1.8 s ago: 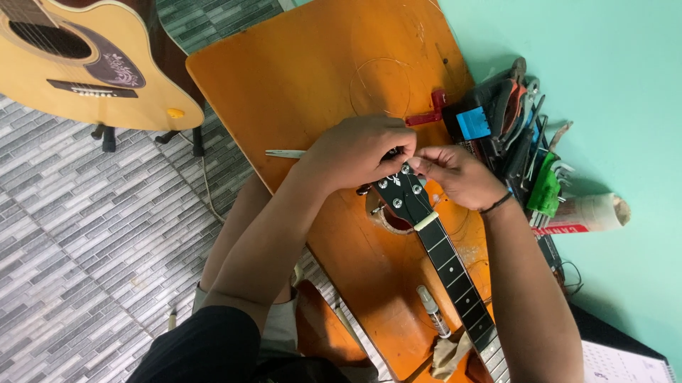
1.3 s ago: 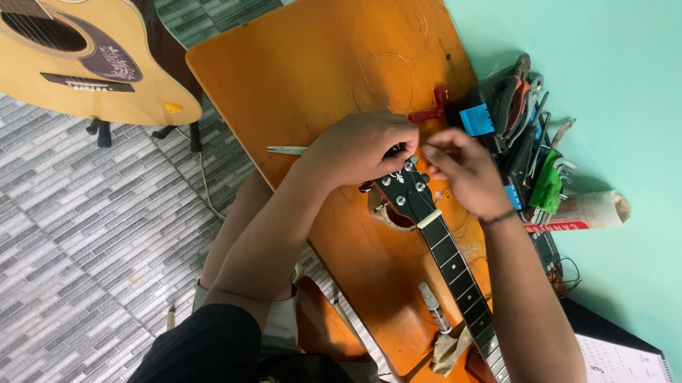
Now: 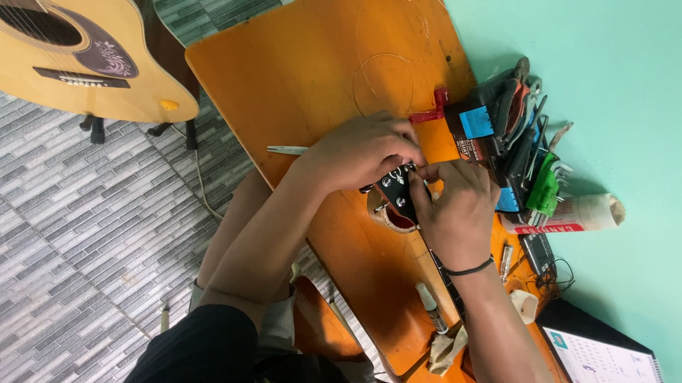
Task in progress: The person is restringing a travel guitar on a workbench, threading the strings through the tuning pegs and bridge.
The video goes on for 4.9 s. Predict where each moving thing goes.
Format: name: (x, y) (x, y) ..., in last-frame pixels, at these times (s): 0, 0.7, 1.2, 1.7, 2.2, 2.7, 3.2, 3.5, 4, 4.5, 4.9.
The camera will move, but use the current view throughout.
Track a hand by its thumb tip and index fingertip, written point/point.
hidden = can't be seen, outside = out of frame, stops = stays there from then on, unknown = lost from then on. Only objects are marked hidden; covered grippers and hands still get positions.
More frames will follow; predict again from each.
thin steel guitar string: (412, 170) (413, 173) (411, 173) (411, 169) (411, 170) (411, 169) (413, 169) (412, 169) (416, 176) (414, 169) (424, 189)
left hand: (404, 159)/(415, 170) (406, 162)/(407, 165) (406, 161)/(411, 162) (403, 168)/(406, 153) (409, 158)/(424, 155) (408, 163)/(407, 164) (405, 164)/(402, 160) stops
right hand: (418, 181)/(421, 180) (421, 184)/(425, 188) (415, 177)/(415, 181) (419, 178)/(419, 181) (418, 177)/(419, 178) (418, 177)/(421, 178) (418, 176)/(420, 178) (417, 179)/(420, 178) (420, 183)/(423, 186) (418, 176)/(421, 177) (445, 156)/(440, 156)

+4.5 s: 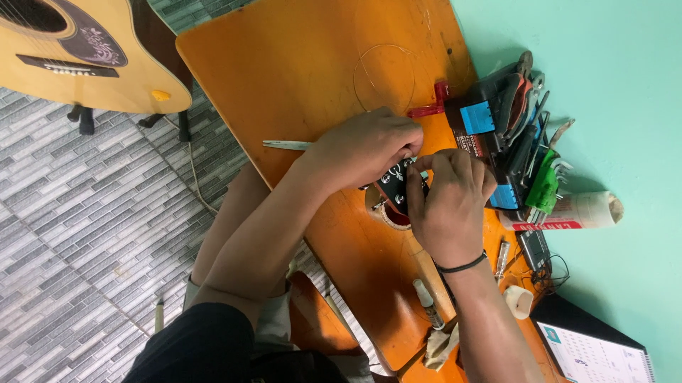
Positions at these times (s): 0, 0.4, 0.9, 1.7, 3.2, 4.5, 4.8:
thin steel guitar string: (412, 165) (422, 186) (420, 179) (420, 181) (413, 172) (407, 177) (407, 181)
right hand: (416, 172)/(419, 173) (443, 151)/(439, 152) (419, 156)/(408, 157) (420, 159)/(400, 156) (419, 176)/(424, 180) (409, 182)/(419, 187) (411, 187)/(419, 189)

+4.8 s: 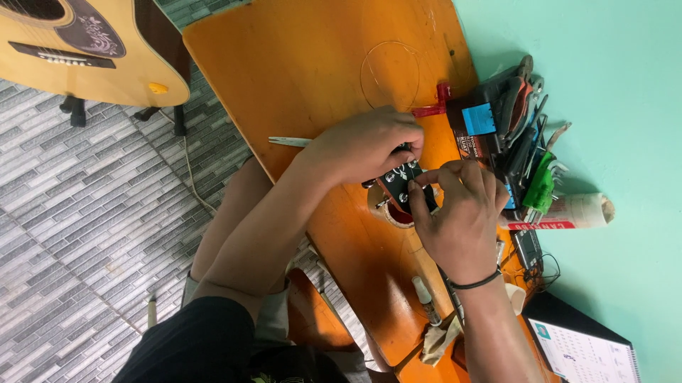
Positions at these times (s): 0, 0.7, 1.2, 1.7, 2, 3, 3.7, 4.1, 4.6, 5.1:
thin steel guitar string: (412, 180) (417, 174) (415, 170) (415, 164) (414, 165) (429, 192) (427, 192) (425, 194) (422, 202) (418, 171)
right hand: (416, 185)/(424, 188) (421, 181)/(425, 189) (420, 177)/(422, 181) (419, 174)/(423, 175) (419, 172)/(422, 176) (437, 200)/(438, 202) (433, 197)/(435, 200) (431, 198)/(436, 199) (430, 204)/(432, 204) (419, 175)/(428, 180)

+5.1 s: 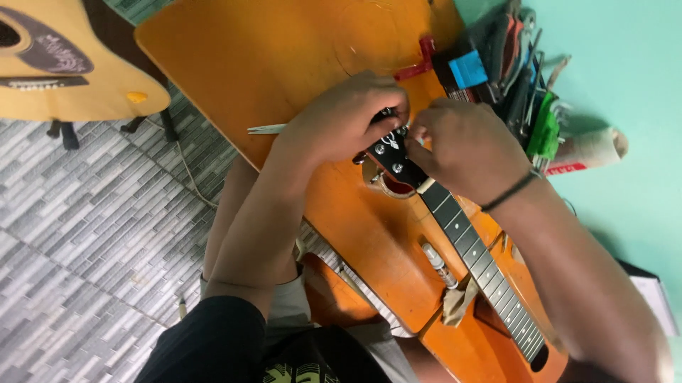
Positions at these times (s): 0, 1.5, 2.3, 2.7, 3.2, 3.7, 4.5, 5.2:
thin steel guitar string: (406, 136) (414, 136) (412, 156) (406, 149) (462, 222) (422, 169) (421, 163) (420, 162)
left hand: (399, 123)/(394, 124) (413, 122)/(412, 110) (445, 200)/(459, 217) (445, 198)/(447, 211) (440, 194)/(440, 203) (446, 250)/(453, 209) (431, 225)/(446, 185) (431, 231)/(438, 186)
right hand: (408, 141)/(418, 145) (407, 141)/(414, 143) (403, 132)/(407, 141) (498, 222)/(500, 220) (480, 233)/(467, 225) (470, 227)/(460, 218) (461, 202)/(452, 196) (451, 196)/(463, 210)

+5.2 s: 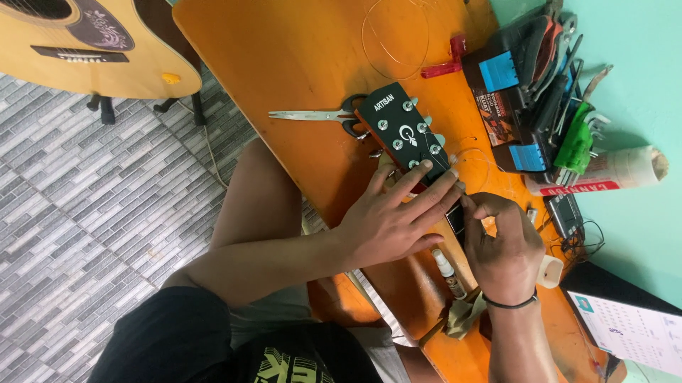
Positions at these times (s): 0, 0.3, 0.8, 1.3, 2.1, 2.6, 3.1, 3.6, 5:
thin steel guitar string: (441, 163) (429, 151) (429, 151) (430, 148) (429, 146) (427, 146) (431, 149) stops
left hand: (445, 235)/(457, 188) (438, 232)/(458, 184) (442, 217)/(459, 183) (440, 211)/(456, 183) (441, 209)/(463, 182) (460, 239)/(466, 177) (443, 221)/(454, 189) (442, 212)/(459, 187) (442, 228)/(459, 190)
right hand: (470, 201)/(481, 216) (467, 198)/(481, 214) (469, 147)/(470, 155) (437, 124)/(431, 122) (443, 115)/(436, 121) (456, 120)/(432, 116) (447, 109)/(435, 115) (444, 114)/(433, 114) (438, 125)/(428, 116)

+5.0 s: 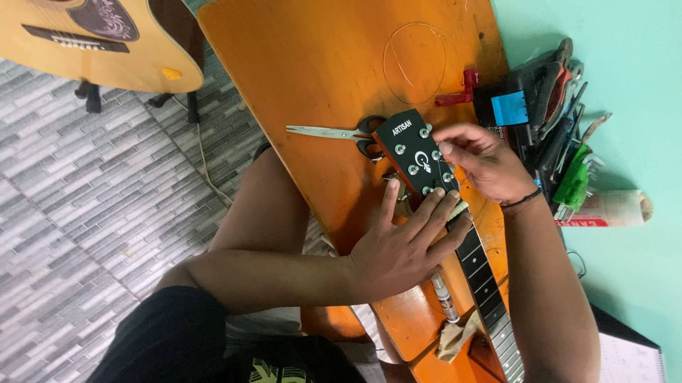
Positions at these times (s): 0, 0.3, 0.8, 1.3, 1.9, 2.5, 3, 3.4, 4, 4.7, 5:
left hand: (443, 253)/(465, 219) (445, 253)/(464, 220) (444, 256)/(464, 222) (446, 253)/(471, 219) (441, 263)/(463, 210) stops
right hand: (443, 151)/(434, 141) (439, 154)/(434, 136) (447, 141)/(442, 146) (435, 139)/(454, 156) (449, 147)/(435, 152) (447, 139)/(449, 156) (448, 148)/(451, 156) (440, 152)/(443, 160) (436, 124)/(448, 144) (448, 162)/(427, 148) (438, 136)/(447, 162)

